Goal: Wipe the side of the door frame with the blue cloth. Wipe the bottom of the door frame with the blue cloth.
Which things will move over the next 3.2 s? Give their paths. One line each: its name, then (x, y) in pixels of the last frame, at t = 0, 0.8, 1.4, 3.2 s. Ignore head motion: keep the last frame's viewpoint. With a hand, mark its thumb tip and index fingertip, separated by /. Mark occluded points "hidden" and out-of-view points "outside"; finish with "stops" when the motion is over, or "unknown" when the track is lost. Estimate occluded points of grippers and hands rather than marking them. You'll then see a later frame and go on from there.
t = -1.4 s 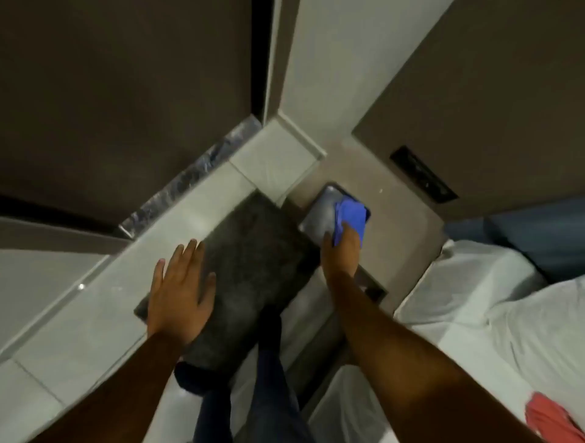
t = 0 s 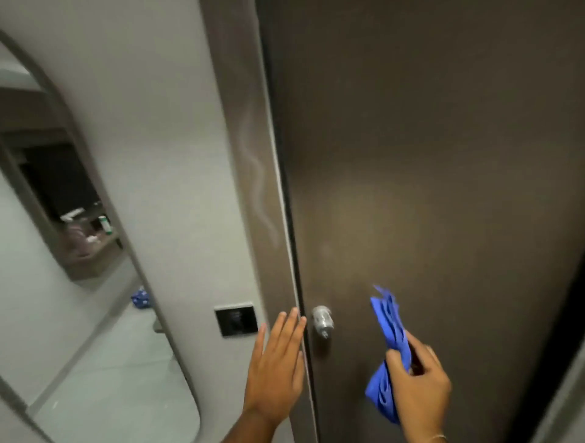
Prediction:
blue cloth: (388, 356) (266, 190) (236, 108) (406, 435)
left hand: (300, 356)/(302, 319) (211, 171)/(190, 134) (208, 170)/(191, 135) (344, 417)/(338, 379)
right hand: (389, 358)/(393, 333) (249, 230)/(257, 191) (233, 151)/(231, 113) outside/(412, 442)

